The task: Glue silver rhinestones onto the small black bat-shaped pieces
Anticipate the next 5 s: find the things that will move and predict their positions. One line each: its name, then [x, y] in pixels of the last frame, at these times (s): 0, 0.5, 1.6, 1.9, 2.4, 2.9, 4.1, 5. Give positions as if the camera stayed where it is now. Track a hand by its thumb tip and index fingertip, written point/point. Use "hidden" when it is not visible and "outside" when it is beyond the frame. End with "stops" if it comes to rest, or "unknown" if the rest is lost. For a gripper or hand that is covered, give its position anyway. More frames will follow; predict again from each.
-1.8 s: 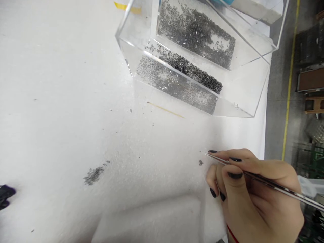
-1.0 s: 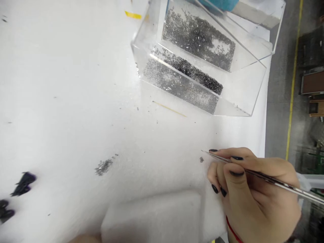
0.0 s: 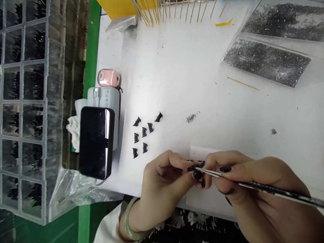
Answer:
metal tweezers: [263, 188] [263, 190] [262, 168] [263, 163] [262, 163] [260, 162] [256, 162] [256, 162]
right hand: [212, 175]/[224, 184] [211, 181]/[219, 182] [222, 167]/[222, 171] [224, 167]/[219, 168] [228, 169]/[220, 169] [215, 165]/[216, 165] [220, 159]/[216, 165] [218, 162]/[219, 169]

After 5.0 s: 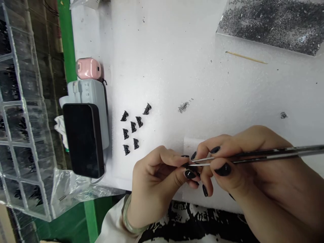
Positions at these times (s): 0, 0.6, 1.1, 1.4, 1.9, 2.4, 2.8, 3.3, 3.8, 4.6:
metal tweezers: [261, 155] [262, 155] [263, 157] hidden hidden hidden hidden hidden hidden [290, 107]
single black bat-shaped piece: [188, 167] [189, 167] [188, 167] [189, 164] [189, 162] [190, 163] [190, 164] [190, 164] [191, 162] [205, 194]
left hand: [192, 168]/[183, 167] [192, 170]/[184, 170] [190, 167]/[184, 166] [190, 164]/[188, 161] [190, 161]/[192, 157] [193, 163]/[190, 161] [196, 165]/[190, 163] [196, 164]/[188, 163] [199, 164]/[189, 160] [205, 190]/[205, 193]
right hand: [212, 158]/[214, 165] [209, 158]/[214, 166] [211, 159]/[219, 161] [218, 155]/[227, 158] [215, 152]/[225, 160] [217, 154]/[222, 164] [219, 158]/[226, 169] [215, 158]/[223, 168] [248, 156]/[268, 156] unknown

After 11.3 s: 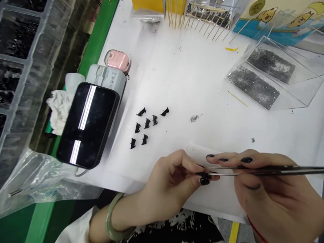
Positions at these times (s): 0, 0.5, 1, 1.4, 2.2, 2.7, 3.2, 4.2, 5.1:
metal tweezers: [268, 171] [266, 167] [266, 166] [264, 163] [316, 157] [282, 127] stops
bunch of black bat-shaped pieces: [147, 125] [147, 125] [147, 125] [147, 125] [147, 125] [147, 125] [149, 132] [155, 124] [153, 130]
left hand: [207, 176]/[198, 177] [207, 177]/[207, 176] [205, 178]/[211, 174] [206, 178]/[210, 175] [208, 182]/[200, 174] [131, 155]/[142, 147] [138, 152]/[146, 137] [143, 162]/[141, 150] [141, 135]/[151, 142]
right hand: [231, 172]/[248, 167] [232, 170]/[242, 167] [230, 167]/[237, 167] [231, 164]/[237, 165] [282, 144]/[280, 143] [284, 148]/[276, 150] [151, 137]/[143, 114] [166, 128]/[154, 129] [153, 128]/[158, 128]

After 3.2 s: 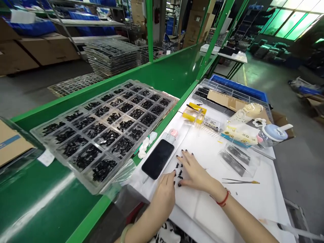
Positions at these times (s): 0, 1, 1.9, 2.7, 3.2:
bunch of black bat-shaped pieces: [180, 169] [181, 166] [184, 168] [168, 191] [176, 185]
left hand: [168, 182]/[176, 172] [171, 189]/[175, 179] [178, 169]/[181, 175] [171, 176]/[172, 183] [179, 167]/[181, 174]
right hand: [177, 174]/[176, 158] [185, 171]/[177, 170] [182, 168]/[184, 169] [179, 174]/[179, 170] [183, 182]/[182, 181]

